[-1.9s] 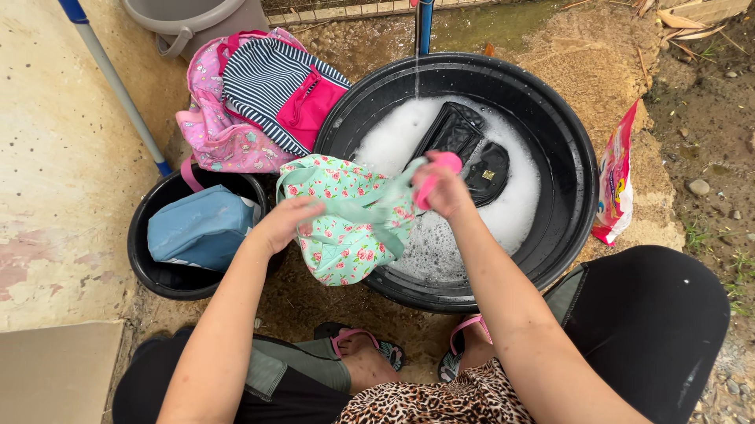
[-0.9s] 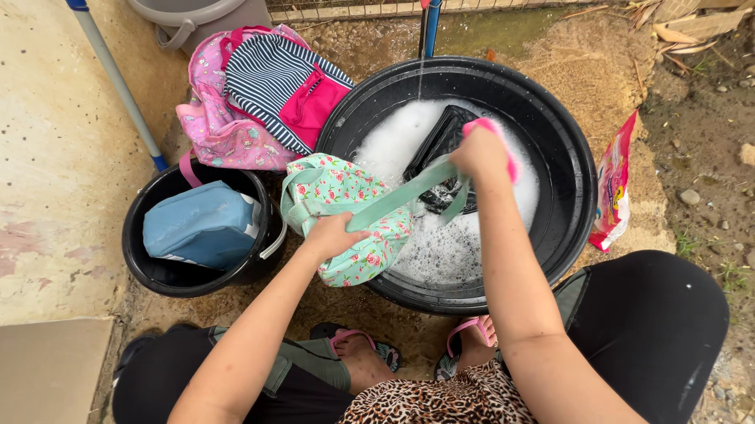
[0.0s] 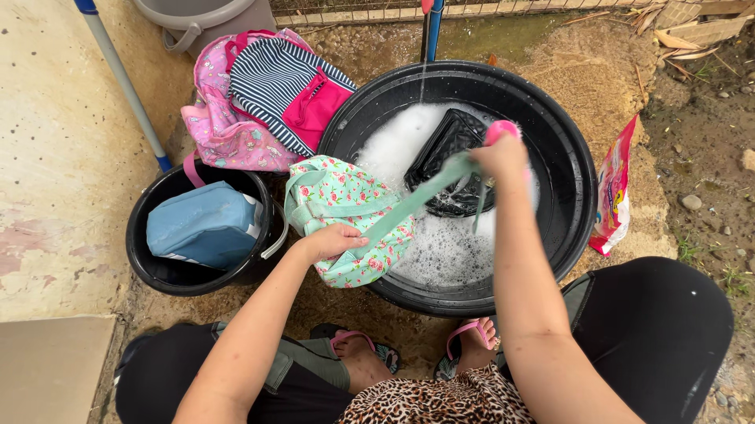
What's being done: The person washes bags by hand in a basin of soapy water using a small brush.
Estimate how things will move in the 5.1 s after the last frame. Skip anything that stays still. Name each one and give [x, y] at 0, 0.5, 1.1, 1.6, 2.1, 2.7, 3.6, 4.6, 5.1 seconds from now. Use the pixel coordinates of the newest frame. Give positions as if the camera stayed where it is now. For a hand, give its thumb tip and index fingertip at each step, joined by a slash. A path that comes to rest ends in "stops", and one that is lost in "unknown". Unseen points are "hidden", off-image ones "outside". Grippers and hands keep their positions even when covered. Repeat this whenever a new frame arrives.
pink scrub brush: [505, 139] [458, 245] [399, 190] [358, 230] [430, 206] [414, 203] [345, 228] [346, 220] [347, 216]
left hand: [366, 242]/[364, 249] [347, 236]/[337, 240] [333, 232]/[325, 239] [334, 237]/[331, 244] [346, 246]/[317, 227] [329, 251]/[329, 251] [333, 249]/[318, 253] [349, 256]/[312, 201] [332, 245]/[319, 206]
right hand: [473, 155]/[485, 155] [442, 248]/[455, 245] [389, 194]/[402, 187] [349, 233]/[357, 223] [423, 192]/[435, 194] [408, 190]/[420, 203] [335, 236]/[348, 230] [335, 216]/[349, 219] [340, 210]/[350, 213]

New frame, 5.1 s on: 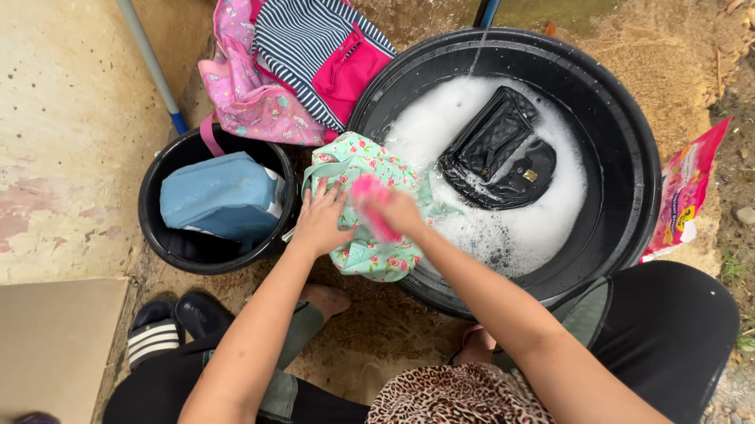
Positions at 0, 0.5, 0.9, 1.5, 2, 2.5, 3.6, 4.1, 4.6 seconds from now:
pink scrub brush: [373, 204] [373, 229] [378, 227] [415, 222] [447, 216] [454, 228] [390, 197] [374, 195] [375, 216]
left hand: [355, 235]/[343, 190] [360, 241]/[338, 186] [363, 241]/[339, 185] [364, 245]/[343, 189] [364, 245]/[342, 190] [364, 244]/[341, 189] stops
right hand: [366, 199]/[376, 200] [370, 228]/[385, 223] [372, 233]/[390, 236] [397, 231]/[415, 229] [436, 219]/[451, 225] [454, 209]/[444, 224] [378, 202]/[397, 207] [369, 189]/[380, 198] [369, 204]/[385, 212]

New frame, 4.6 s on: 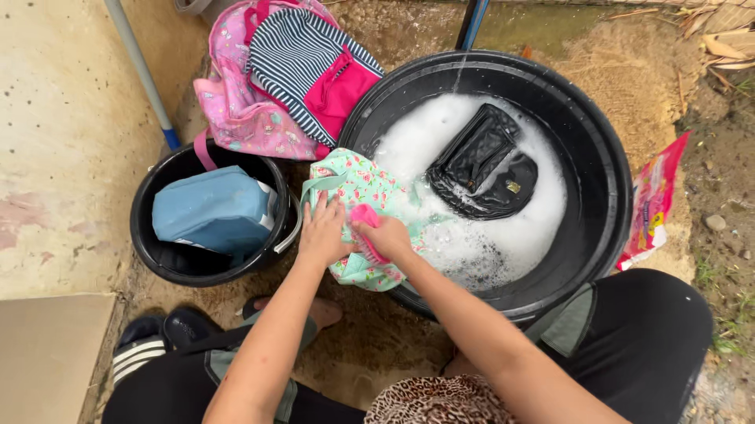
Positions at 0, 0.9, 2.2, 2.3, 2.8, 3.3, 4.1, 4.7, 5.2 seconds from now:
pink scrub brush: [368, 230] [432, 231] [471, 265] [453, 254] [372, 214] [400, 222] [383, 228] [399, 218] [378, 209]
left hand: [359, 252]/[340, 202] [363, 254]/[340, 204] [363, 255]/[334, 199] [363, 256]/[334, 199] [364, 250]/[337, 198] [364, 250]/[338, 198] [366, 250]/[340, 198] [366, 245]/[328, 194] [334, 210]/[315, 219]
right hand: [363, 218]/[377, 226] [426, 215]/[423, 233] [459, 256]/[473, 264] [443, 245]/[444, 259] [364, 212]/[378, 222] [385, 226]/[407, 230] [371, 228]/[392, 235] [384, 217]/[402, 224] [364, 204]/[386, 219]

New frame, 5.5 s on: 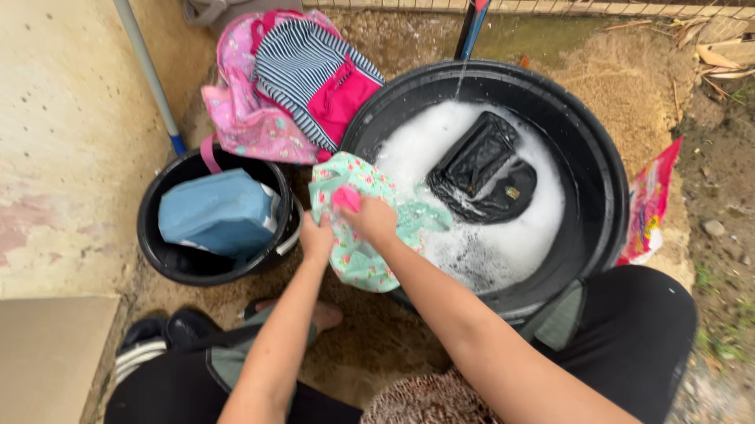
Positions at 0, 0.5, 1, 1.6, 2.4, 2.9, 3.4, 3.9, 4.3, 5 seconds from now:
mint green floral backpack: [361, 227] [361, 224] [362, 223] [358, 214] [363, 208] [356, 211] [375, 211] [365, 214] stops
pink scrub brush: [348, 204] [332, 196] [377, 198] [478, 242] [455, 243] [492, 239] [432, 179] [382, 173] [382, 187] [374, 186]
left hand: [327, 212]/[317, 211] [334, 224]/[324, 218] [332, 227]/[323, 219] [416, 210]/[406, 197] [425, 206]/[411, 194] [407, 188]/[398, 184] [317, 184]/[315, 198] [302, 182]/[308, 191] [300, 182]/[306, 191] [298, 179]/[293, 189]
right hand: [337, 209]/[358, 211] [322, 204]/[340, 201] [363, 202]/[381, 207] [468, 242]/[481, 253] [442, 250]/[447, 254] [479, 237]/[486, 252] [424, 173]/[432, 188] [367, 173]/[380, 190] [369, 188]/[389, 197] [362, 188]/[376, 203]

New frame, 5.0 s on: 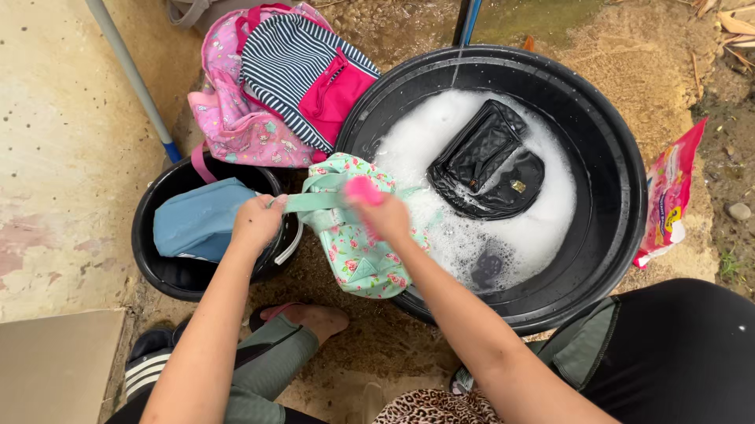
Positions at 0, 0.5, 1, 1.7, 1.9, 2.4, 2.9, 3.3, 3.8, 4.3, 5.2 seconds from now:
pink scrub brush: [363, 199] [346, 209] [374, 213] [373, 198] [360, 215] [347, 224] [391, 200] [378, 212] [376, 210] [454, 221] [346, 221]
left hand: [281, 198]/[278, 209] [281, 198]/[278, 203] [279, 193]/[277, 204] [285, 189]/[283, 196] [289, 184]/[288, 193] [287, 182]/[285, 190] [322, 205]/[300, 183] [321, 214]/[309, 220] [321, 215]/[312, 221] [321, 215]/[309, 223] [324, 217]/[316, 223]
right hand: [350, 203]/[367, 217] [343, 209]/[358, 212] [361, 227]/[378, 225] [358, 201]/[371, 213] [348, 222]/[370, 231] [334, 227]/[354, 239] [381, 188]/[392, 209] [356, 223]/[378, 237] [363, 210]/[386, 223] [442, 223]/[458, 228] [336, 223]/[351, 231]

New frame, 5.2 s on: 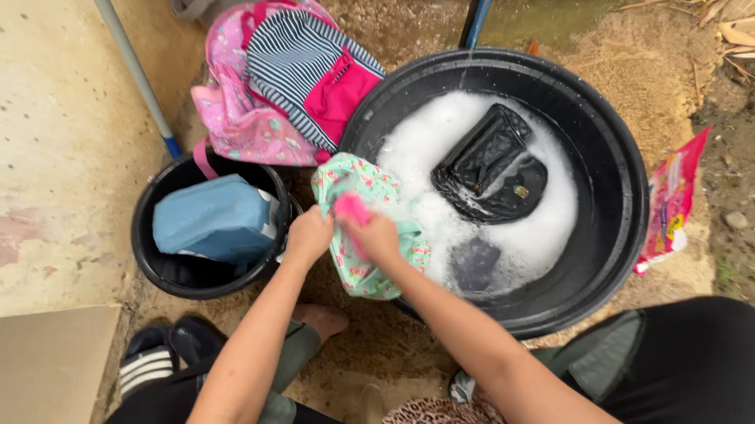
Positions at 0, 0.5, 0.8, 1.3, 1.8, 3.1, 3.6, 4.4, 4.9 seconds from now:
pink scrub brush: [352, 217] [360, 213] [360, 222] [366, 210] [376, 217] [357, 207] [361, 207] [419, 225] [417, 220]
right hand: [342, 218]/[356, 226] [350, 216]/[368, 230] [350, 216]/[367, 226] [354, 216]/[370, 225] [363, 221]/[381, 212] [359, 195]/[367, 204] [364, 193]/[368, 201] [373, 212]/[378, 220] [366, 202]/[379, 218]

